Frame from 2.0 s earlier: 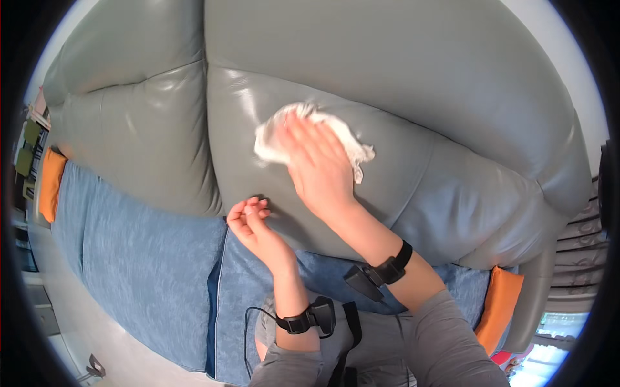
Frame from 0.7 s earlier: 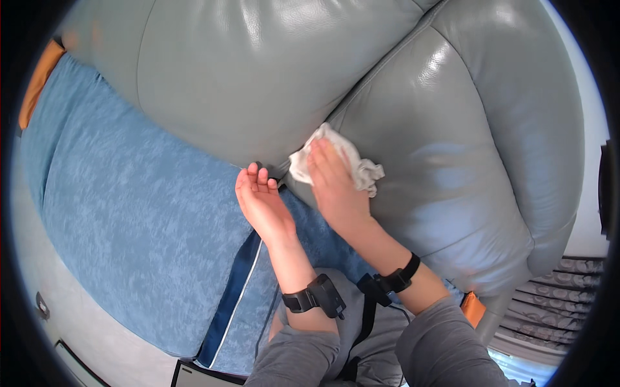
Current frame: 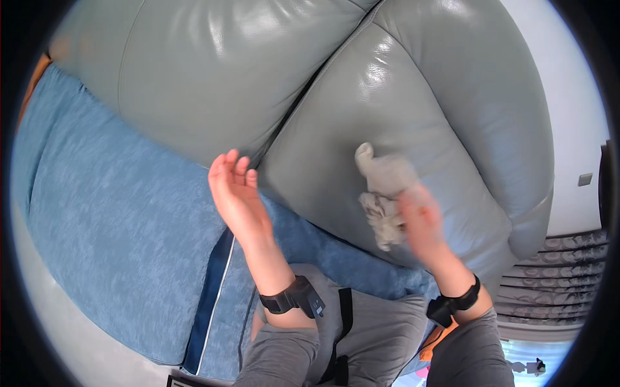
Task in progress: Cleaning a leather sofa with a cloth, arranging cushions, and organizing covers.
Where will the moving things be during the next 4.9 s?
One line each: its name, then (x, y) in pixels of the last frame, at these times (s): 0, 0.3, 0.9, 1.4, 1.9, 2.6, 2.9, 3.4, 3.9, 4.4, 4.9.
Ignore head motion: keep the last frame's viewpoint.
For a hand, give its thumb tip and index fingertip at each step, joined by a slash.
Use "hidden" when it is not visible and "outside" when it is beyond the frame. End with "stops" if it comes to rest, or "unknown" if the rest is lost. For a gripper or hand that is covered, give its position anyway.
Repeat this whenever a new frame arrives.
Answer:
white cleaning cloth: (387, 192) (407, 177) (475, 144) (379, 90) (300, 180) (289, 190) (375, 75) (306, 206) (420, 134) (357, 211) (355, 220)
left hand: (213, 170)/(219, 157) (365, 164)/(377, 166) (401, 216)/(407, 166) (214, 172)/(205, 157) (242, 163)/(232, 147) (240, 162)/(232, 151) (243, 159)/(235, 147) (260, 171)/(251, 161) (286, 215)/(289, 210) (296, 218)/(305, 213) (301, 223)/(316, 218)
right hand: (382, 211)/(376, 182) (444, 167)/(404, 150) (471, 153)/(471, 141) (375, 114)/(375, 81) (300, 190)/(286, 172) (284, 198)/(282, 186) (374, 95)/(367, 74) (291, 217)/(287, 203) (399, 151)/(400, 132) (369, 218)/(365, 202) (355, 230)/(351, 220)

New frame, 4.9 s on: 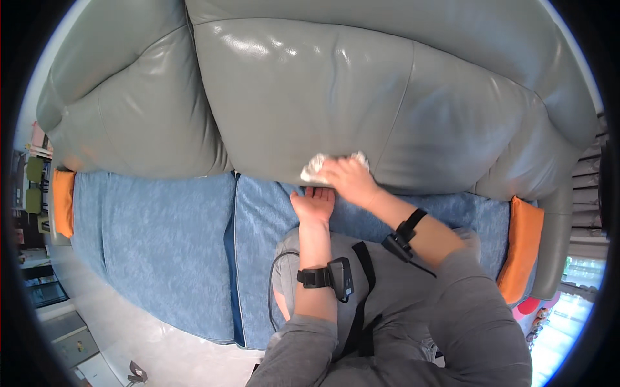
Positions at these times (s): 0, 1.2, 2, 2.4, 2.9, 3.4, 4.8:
white cleaning cloth: (327, 166) (348, 179) (392, 82) (366, 190) (316, 109) (294, 141) (459, 64)
left hand: (291, 189)/(312, 179) (291, 201)/(312, 185) (318, 185)/(338, 182) (318, 184)/(340, 175) (304, 188)/(330, 182) (295, 195)/(313, 180) (349, 182)/(354, 181)
right hand: (332, 176)/(322, 169) (348, 196)/(340, 186) (385, 103)/(375, 85) (367, 201)/(358, 195) (324, 130)/(309, 118) (311, 154)/(294, 145) (453, 89)/(440, 73)

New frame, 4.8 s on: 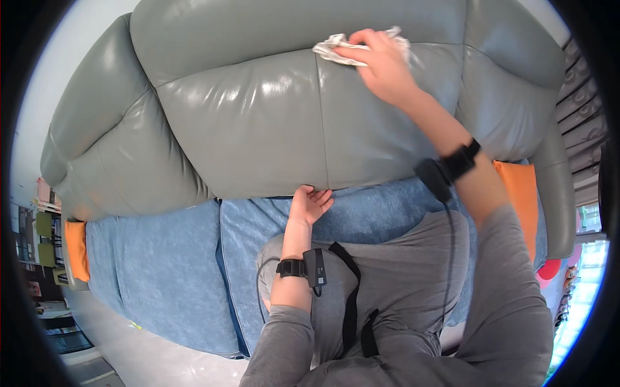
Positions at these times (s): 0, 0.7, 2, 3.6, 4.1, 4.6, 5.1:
white cleaning cloth: (356, 48) (356, 164) (333, 83) (395, 177) (416, 72) (420, 154) (428, 117)
left hand: (310, 187)/(317, 186) (304, 187)/(313, 188) (306, 187)/(314, 187) (306, 188)/(314, 188) (303, 185)/(310, 187) (295, 187)/(305, 185) (299, 189)/(307, 187)
right hand: (361, 73)/(339, 64) (365, 172)/(351, 171) (327, 99)/(316, 91) (396, 192)/(392, 191) (420, 84)/(411, 76) (413, 162)/(413, 153) (431, 108)/(428, 102)

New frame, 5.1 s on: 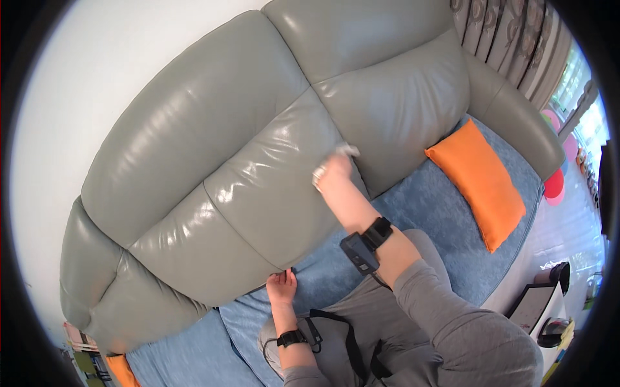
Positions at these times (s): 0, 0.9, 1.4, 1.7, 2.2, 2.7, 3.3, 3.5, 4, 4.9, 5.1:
white cleaning cloth: (334, 163) (319, 120) (355, 186) (328, 232) (290, 179) (302, 115) (266, 171) (251, 154) (264, 86) (170, 77) (106, 164)
left hand: (273, 274)/(279, 269) (261, 178)/(248, 170) (264, 174)/(240, 161) (264, 172)/(241, 159) (200, 200)/(200, 192) (201, 201)/(200, 190) (199, 206)/(195, 193) (203, 203)/(198, 190) (211, 211)/(204, 197) (172, 203)/(179, 196) (77, 183)/(83, 176)
right hand: (331, 154)/(328, 148) (321, 133)/(312, 123) (352, 188)/(351, 184) (327, 232)/(326, 230) (283, 189)/(278, 181) (305, 126)/(297, 111) (273, 183)/(262, 178) (244, 163)/(239, 157) (277, 92)/(263, 88) (164, 85)/(167, 81) (101, 174)/(105, 174)

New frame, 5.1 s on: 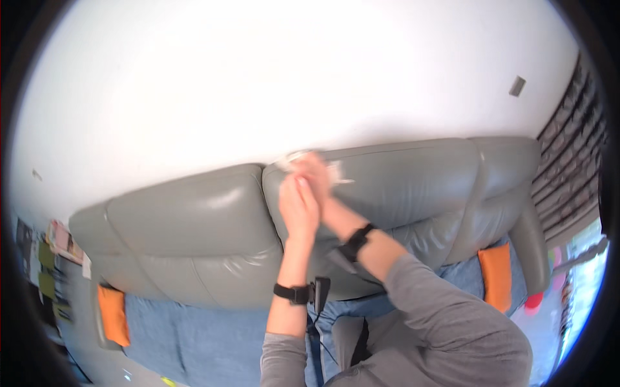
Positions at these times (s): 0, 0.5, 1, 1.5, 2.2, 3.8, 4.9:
white cleaning cloth: (310, 164) (417, 152) (402, 157) (413, 162) (444, 192) (508, 78) (511, 84)
left hand: (301, 180)/(304, 174) (332, 157)/(339, 159) (341, 160)/(340, 160) (331, 160)/(330, 165) (332, 160)/(330, 163) (419, 158)/(414, 149) (416, 158)/(410, 150)
right hand: (299, 171)/(298, 170) (416, 156)/(412, 150) (396, 160)/(395, 156) (406, 161)/(409, 162) (440, 195)/(442, 181) (510, 84)/(507, 77) (510, 94)/(509, 85)

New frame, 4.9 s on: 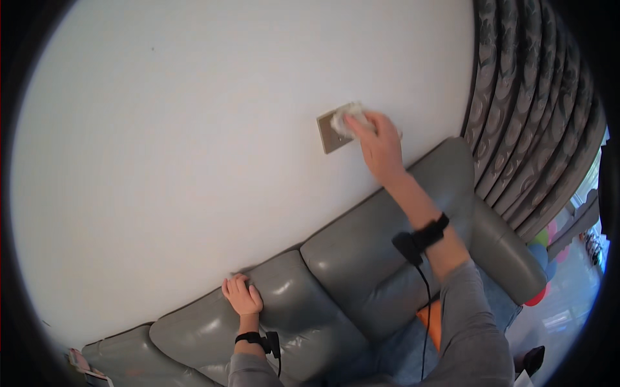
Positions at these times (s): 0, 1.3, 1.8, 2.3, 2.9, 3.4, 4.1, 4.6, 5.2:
white cleaning cloth: (351, 120) (329, 154) (344, 147) (350, 128) (368, 139) (369, 99) (380, 127) (370, 183) (309, 328)
right hand: (355, 140)/(344, 126) (334, 170)/(324, 146) (351, 162)/(340, 149) (363, 145)/(349, 135) (362, 122)/(354, 118) (378, 107)/(369, 96) (340, 115)/(331, 114) (367, 159)/(355, 149) (300, 303)/(287, 297)

